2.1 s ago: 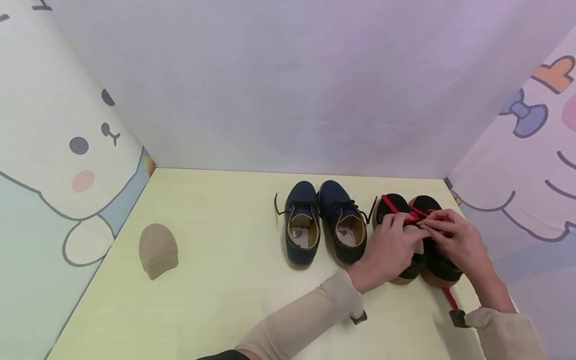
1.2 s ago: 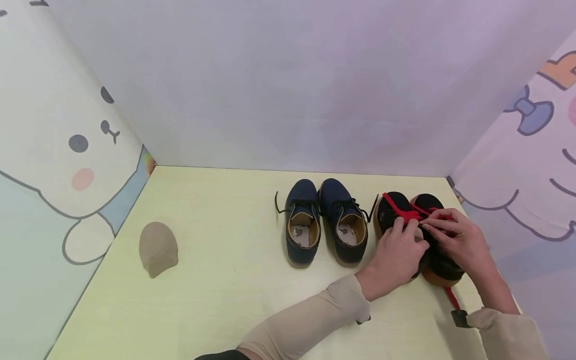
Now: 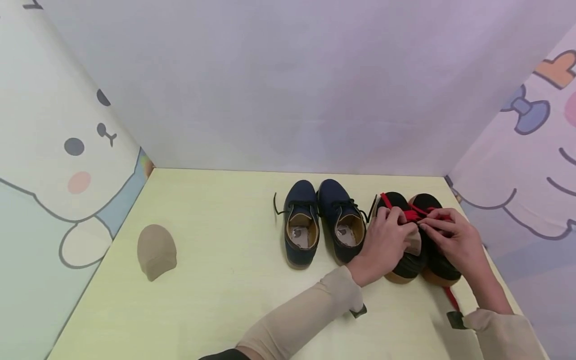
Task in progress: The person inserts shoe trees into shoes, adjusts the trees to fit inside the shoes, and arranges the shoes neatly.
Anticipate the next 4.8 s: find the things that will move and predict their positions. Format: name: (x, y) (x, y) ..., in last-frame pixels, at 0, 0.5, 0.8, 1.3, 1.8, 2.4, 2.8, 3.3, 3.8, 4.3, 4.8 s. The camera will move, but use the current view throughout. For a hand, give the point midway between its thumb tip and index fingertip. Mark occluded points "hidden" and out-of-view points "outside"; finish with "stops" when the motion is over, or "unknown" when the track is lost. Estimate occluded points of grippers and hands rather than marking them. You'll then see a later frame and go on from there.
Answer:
beige shoe tree: (414, 243) (412, 242) (410, 239) (408, 237) stops
left hand: (420, 238) (418, 236) (412, 234) (411, 224) (408, 226) (406, 223) (405, 222) (407, 223) (406, 221) (405, 224) (386, 230)
right hand: (428, 230) (428, 231) (427, 230) (421, 228) (419, 229) (418, 232) (418, 233) (417, 231) (416, 230) (424, 232) (433, 237)

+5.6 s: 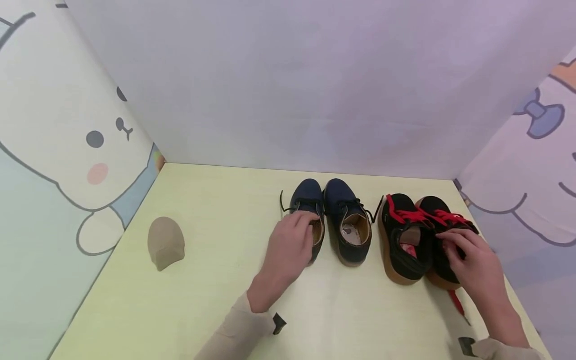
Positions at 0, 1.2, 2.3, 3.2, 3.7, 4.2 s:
beige shoe tree: (166, 242) (166, 242) (166, 239) (170, 238) (185, 232) (228, 222)
left hand: (315, 225) (219, 232) (154, 251) (172, 251) (186, 245) (231, 241)
right hand: (448, 245) (467, 240) (477, 236) stops

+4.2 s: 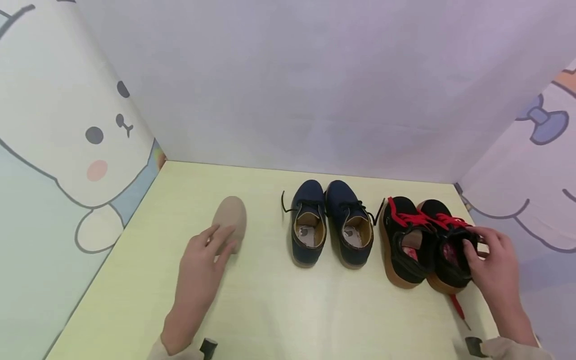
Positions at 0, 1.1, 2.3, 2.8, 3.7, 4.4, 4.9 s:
beige shoe tree: (229, 222) (334, 241) (404, 251) (428, 251) (459, 259) (480, 270) (475, 260)
left hand: (232, 242) (345, 263) (401, 261) (428, 265) (486, 276) (496, 270) (499, 265)

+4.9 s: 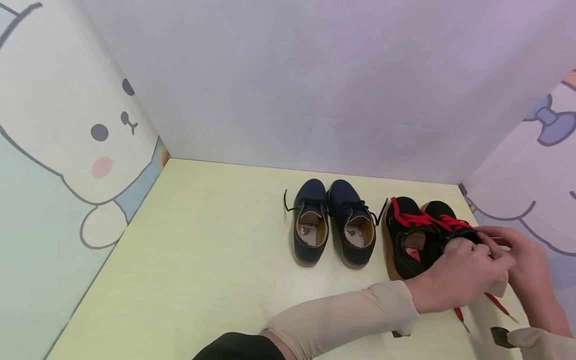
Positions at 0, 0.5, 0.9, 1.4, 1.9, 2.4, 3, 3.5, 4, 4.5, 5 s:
beige shoe tree: (479, 262) (488, 268) (479, 257) (478, 256) (475, 253) (473, 252) (471, 255) (470, 255) (467, 253) (465, 254) (463, 250)
left hand: (503, 267) (496, 259) (487, 250) (489, 248) (484, 253) (482, 253) (482, 246) (482, 245) (486, 248) (482, 250) (464, 239)

